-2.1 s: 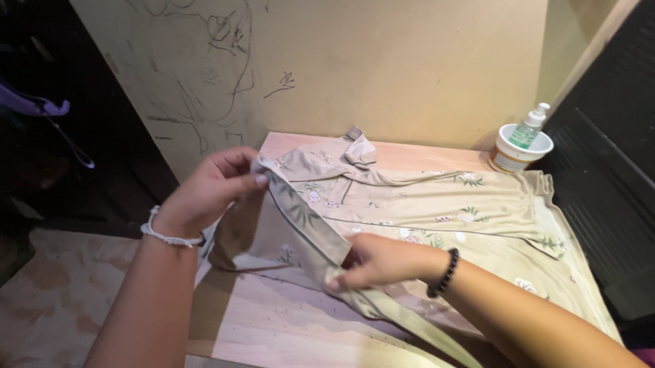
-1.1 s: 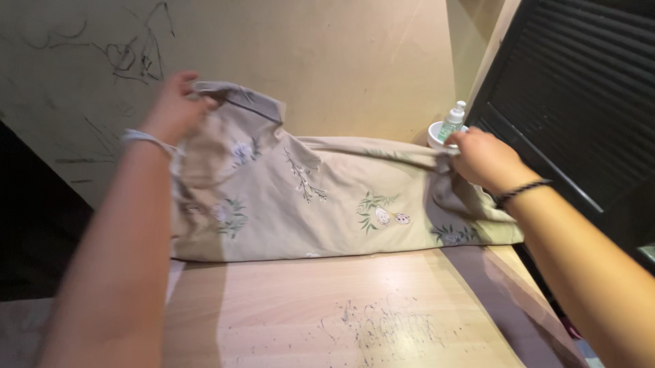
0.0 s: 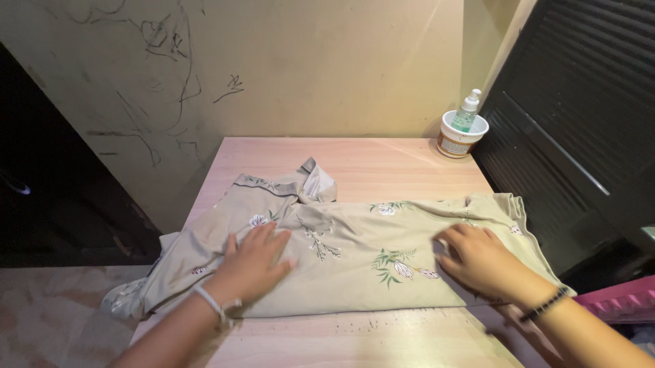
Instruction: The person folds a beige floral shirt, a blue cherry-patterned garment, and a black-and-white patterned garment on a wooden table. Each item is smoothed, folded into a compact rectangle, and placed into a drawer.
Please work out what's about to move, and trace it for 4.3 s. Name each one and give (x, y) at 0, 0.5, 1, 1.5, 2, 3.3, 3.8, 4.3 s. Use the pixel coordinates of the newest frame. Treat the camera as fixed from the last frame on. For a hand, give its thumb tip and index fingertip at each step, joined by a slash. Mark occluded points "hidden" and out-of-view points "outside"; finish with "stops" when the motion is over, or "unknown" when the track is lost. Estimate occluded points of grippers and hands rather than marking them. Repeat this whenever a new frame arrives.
beige floral shirt: (348, 256) (349, 261) (348, 261) (345, 256) (336, 247) (350, 245) (315, 241) (318, 243)
left hand: (290, 261)/(284, 231) (246, 196)/(238, 199) (224, 184)/(223, 169) (210, 181)/(225, 161) (219, 223)/(234, 194) (286, 223)/(277, 195) (239, 218)/(228, 194) (269, 194)/(258, 183)
right hand: (438, 258)/(437, 234) (310, 204)/(317, 196) (308, 210)/(306, 197) (316, 182)/(314, 167) (277, 147)/(273, 155) (397, 236)/(401, 204) (366, 213)/(376, 184) (416, 208)/(424, 193)

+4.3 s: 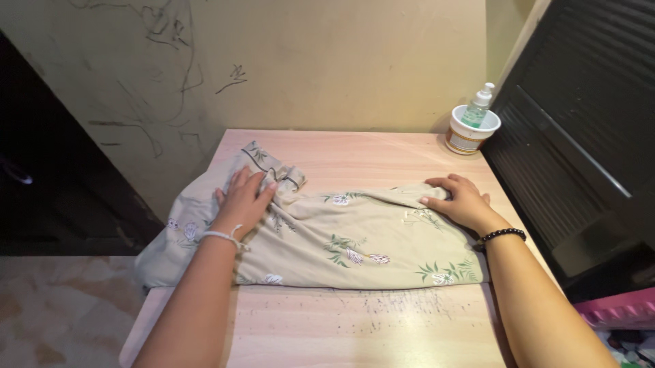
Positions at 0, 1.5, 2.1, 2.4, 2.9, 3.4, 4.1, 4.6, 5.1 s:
beige floral shirt: (322, 235) (320, 230) (379, 229) (383, 234) (381, 234) (375, 237) (416, 238) stops
left hand: (274, 185)/(263, 173) (288, 215)/(283, 192) (375, 220)/(355, 187) (372, 231)/(355, 196) (211, 240)/(169, 249) (190, 239)/(169, 235) (334, 237)/(341, 202) (285, 282)/(293, 252) (327, 245)/(303, 208)
right hand: (423, 202)/(431, 187) (320, 233)/(322, 203) (412, 237)/(415, 206) (434, 240)/(436, 213) (282, 248)/(285, 209) (244, 251)/(249, 214) (369, 158)/(343, 169) (326, 269)/(310, 240) (310, 271)/(304, 228)

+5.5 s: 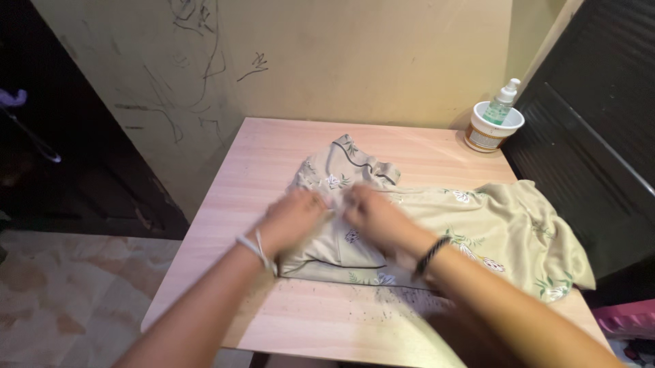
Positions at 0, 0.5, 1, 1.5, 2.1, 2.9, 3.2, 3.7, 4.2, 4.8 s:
beige floral shirt: (430, 233) (427, 235) (420, 228) (427, 233) (432, 233) (403, 229) (367, 223) (355, 222) (367, 222) (374, 224)
left hand: (325, 209)/(321, 206) (333, 163)/(323, 153) (326, 141)/(331, 131) (319, 255)/(322, 243) (341, 226)/(340, 195) (269, 210)/(261, 201) (227, 203)/(214, 192) (232, 204)/(218, 197) (237, 210)/(230, 216) (237, 192)/(239, 183)
right hand: (350, 213)/(347, 200) (358, 172)/(381, 163) (371, 154)/(373, 145) (378, 260)/(367, 236) (341, 227)/(346, 195) (304, 217)/(312, 190) (303, 216)/(307, 188) (428, 203)/(443, 181) (255, 210)/(269, 178) (263, 197)/(268, 181)

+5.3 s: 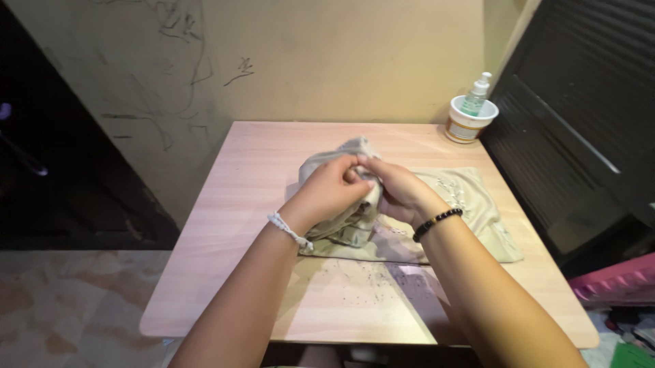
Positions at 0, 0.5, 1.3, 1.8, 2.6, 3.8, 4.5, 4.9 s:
beige floral shirt: (389, 213) (407, 216) (415, 216) (416, 219) (348, 212) (401, 215) (380, 216) (377, 216)
left hand: (370, 185)/(366, 166) (357, 233)/(353, 229) (354, 212)/(345, 181) (341, 207)/(309, 205) (282, 190)/(271, 184) (433, 222)/(416, 190) (379, 209)/(375, 187) (389, 219)/(358, 182)
right hand: (363, 158)/(348, 166) (394, 210)/(404, 177) (353, 206)/(365, 180) (353, 211)/(368, 183) (400, 166)/(391, 157) (420, 192)/(442, 179) (393, 194)/(392, 171) (386, 200)/(395, 177)

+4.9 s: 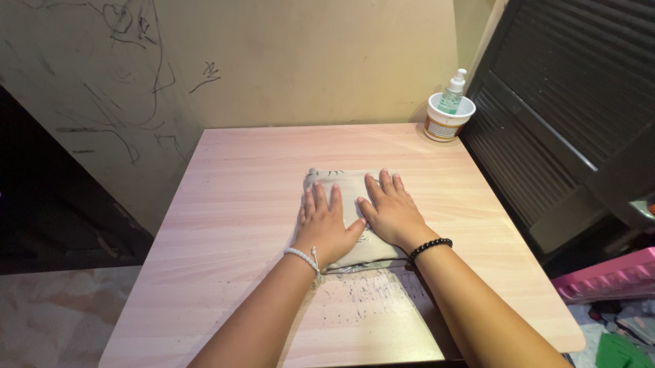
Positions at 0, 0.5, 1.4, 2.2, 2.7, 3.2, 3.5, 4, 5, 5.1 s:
beige floral shirt: (353, 220) (358, 226) (372, 210) (554, 246) hidden outside outside outside outside outside
left hand: (365, 223)/(333, 185) (360, 199)/(342, 178) (343, 199)/(345, 179) (489, 239)/(472, 151) outside outside outside outside outside/(629, 364) outside/(627, 363)
right hand: (362, 203)/(371, 178) (367, 202)/(369, 180) (397, 186)/(397, 191) (576, 216)/(538, 203) outside unknown

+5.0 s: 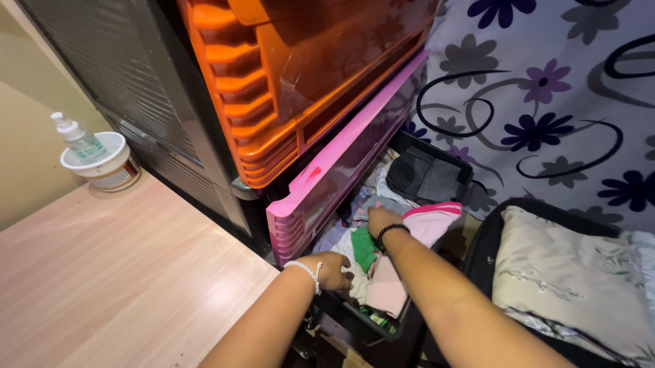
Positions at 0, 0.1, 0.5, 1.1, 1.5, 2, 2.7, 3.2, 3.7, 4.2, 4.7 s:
blue cherry-patterned garment: (372, 210) (374, 210) (377, 210) (378, 208) (381, 210) (370, 213) (404, 203) (192, 200) outside outside outside
left hand: (347, 287)/(345, 264) (348, 286)/(344, 264) (348, 282)/(340, 265) (346, 282)/(338, 266) (346, 283)/(338, 266) (345, 282)/(337, 264) (394, 195)/(359, 167) outside unknown
right hand: (371, 218)/(371, 214) (367, 221)/(371, 213) (361, 219)/(352, 214) (362, 218)/(357, 211) (356, 222)/(347, 219) (370, 216)/(375, 211) (463, 121)/(482, 112) (286, 14)/outside (146, 295)/(141, 287) outside (113, 284)/(122, 263)

